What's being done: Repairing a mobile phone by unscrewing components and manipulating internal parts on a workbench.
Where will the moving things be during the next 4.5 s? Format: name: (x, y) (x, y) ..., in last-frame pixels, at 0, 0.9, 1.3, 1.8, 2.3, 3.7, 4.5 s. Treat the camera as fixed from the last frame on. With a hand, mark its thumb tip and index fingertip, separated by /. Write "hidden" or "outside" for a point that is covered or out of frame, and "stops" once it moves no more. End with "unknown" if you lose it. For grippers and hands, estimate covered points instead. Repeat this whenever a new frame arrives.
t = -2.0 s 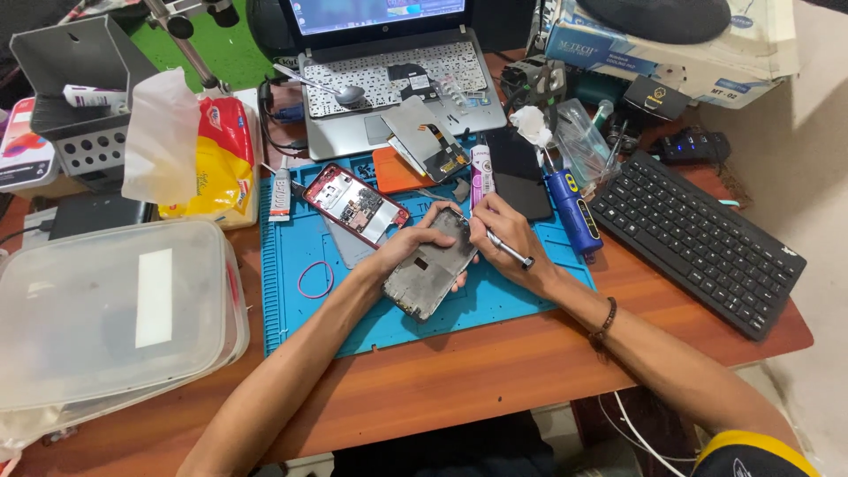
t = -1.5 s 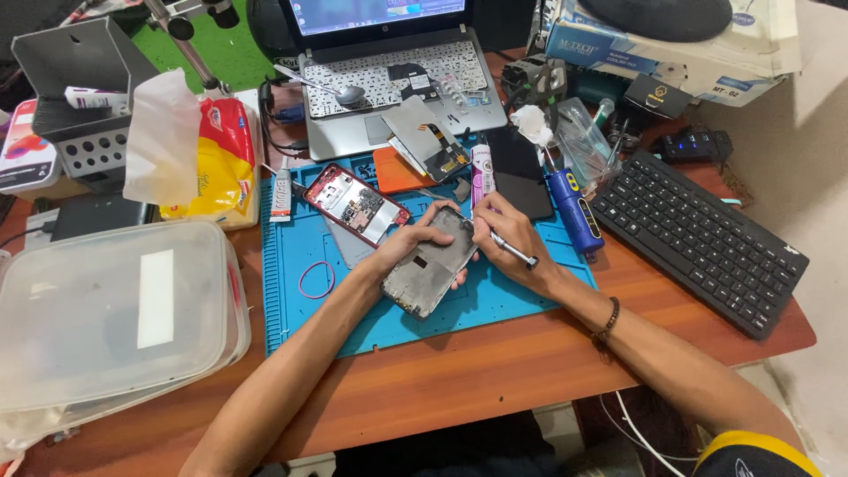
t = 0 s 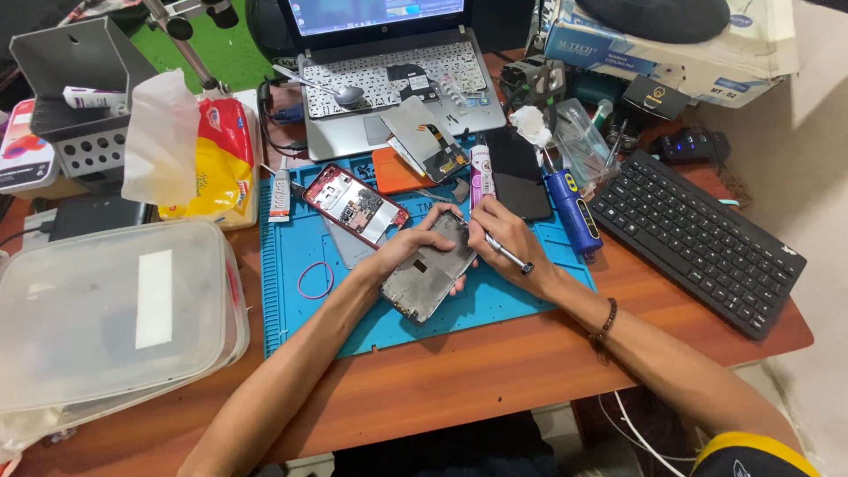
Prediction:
right hand: (469, 221)/(476, 237) (477, 213)/(474, 229) (474, 218)/(474, 232) (466, 220)/(478, 236) (474, 219)/(478, 235) (470, 218)/(476, 234) (468, 212)/(471, 211)

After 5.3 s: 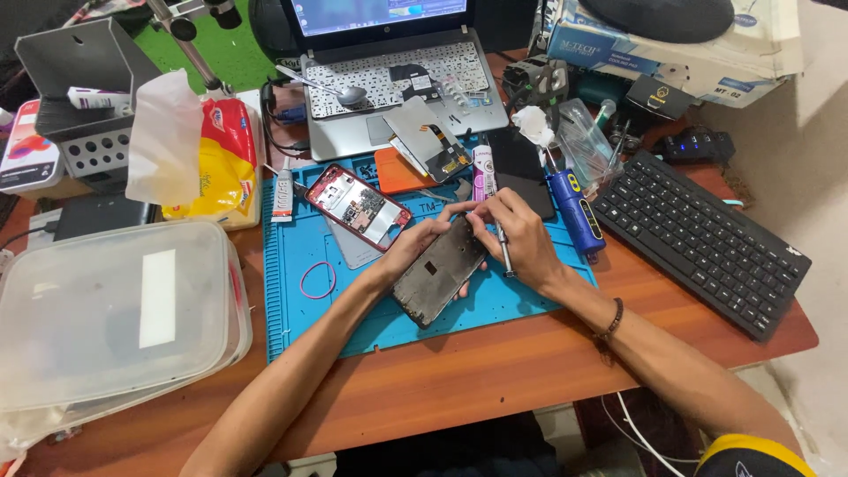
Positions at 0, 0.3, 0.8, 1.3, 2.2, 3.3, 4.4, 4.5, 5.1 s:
gray phone frame: (439, 272) (438, 274) (438, 273) (438, 271) (438, 269) (428, 257) (443, 236) (445, 236) (414, 216)
silver precision screwdriver: (504, 246) (501, 253) (498, 257) (497, 254) (509, 239) (519, 220) (533, 213) (533, 214) (515, 230)
left hand: (451, 232)/(485, 206) (453, 229)/(475, 208) (463, 230)/(482, 215) (453, 222)/(472, 229) (459, 221)/(495, 217) (437, 209)/(479, 195) (441, 228)/(468, 186) (468, 268)/(464, 176) (455, 217)/(440, 190)
right hand: (471, 215)/(475, 216) (471, 218)/(473, 218) (475, 220)/(479, 221) (476, 220)/(480, 218) (488, 216)/(490, 217) (497, 194)/(494, 199) (490, 191)/(488, 192) (491, 191)/(489, 190) (490, 200)/(472, 203)

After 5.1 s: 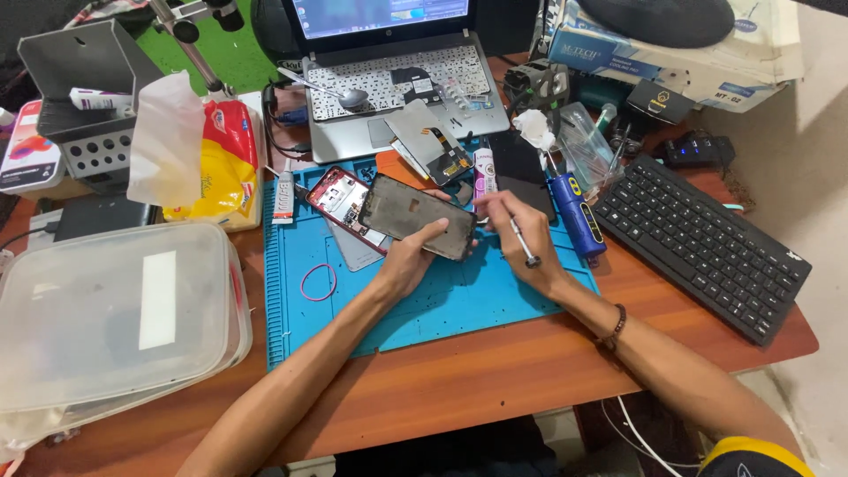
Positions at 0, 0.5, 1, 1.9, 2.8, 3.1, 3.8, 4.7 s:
silver precision screwdriver: (517, 232) (501, 244) (499, 246) (487, 255) (490, 260) (494, 254) (501, 251) (501, 252)
left hand: (457, 219)/(442, 192) (461, 218)/(441, 191) (472, 218)/(451, 206) (459, 222)/(442, 207) (456, 215)/(424, 193) (452, 221)/(421, 194) (454, 222)/(428, 201) (463, 217)/(431, 195)
right hand: (491, 203)/(474, 205) (475, 233)/(476, 216) (476, 229)/(474, 217) (465, 233)/(475, 244) (467, 237)/(465, 237) (468, 238)/(470, 244) (469, 229)/(478, 248) (470, 231)/(483, 250)

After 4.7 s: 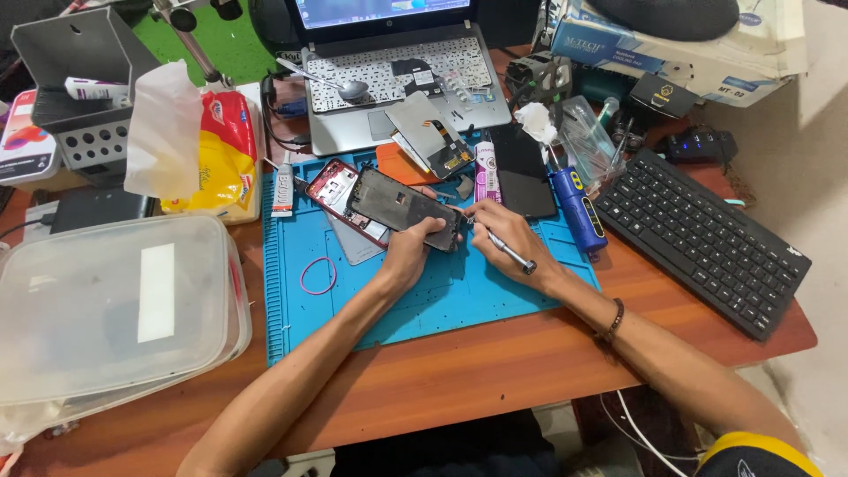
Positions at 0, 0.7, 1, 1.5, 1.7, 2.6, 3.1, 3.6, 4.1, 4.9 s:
left hand: (464, 211)/(432, 189) (465, 214)/(438, 190) (465, 209)/(433, 187) (456, 220)/(442, 191) (466, 212)/(434, 190) (449, 227)/(428, 205) (459, 209)/(433, 186) (460, 214)/(430, 187) (458, 217)/(432, 194) (464, 213)/(434, 188)

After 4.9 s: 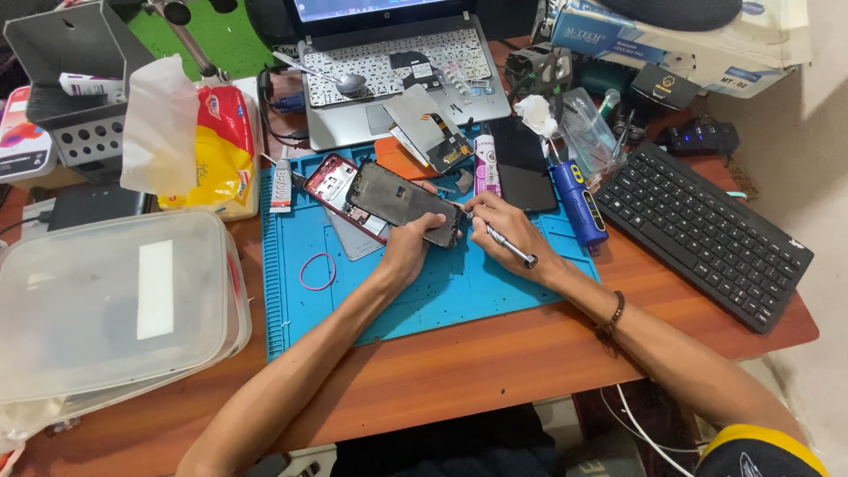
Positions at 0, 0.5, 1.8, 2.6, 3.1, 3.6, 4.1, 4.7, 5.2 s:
left hand: (464, 208)/(433, 183) (457, 211)/(429, 183) (453, 217)/(432, 195) (459, 211)/(434, 186) (461, 214)/(438, 192) (456, 215)/(435, 185) (453, 216)/(431, 190) (449, 215)/(428, 191) (446, 215)/(429, 187)
right hand: (472, 222)/(482, 240) (471, 222)/(482, 240) (473, 221)/(486, 240) (472, 224)/(485, 241) (475, 214)/(487, 239) (473, 220)/(487, 242) (472, 215)/(486, 241) (477, 206)/(487, 234) (472, 237)/(472, 226)

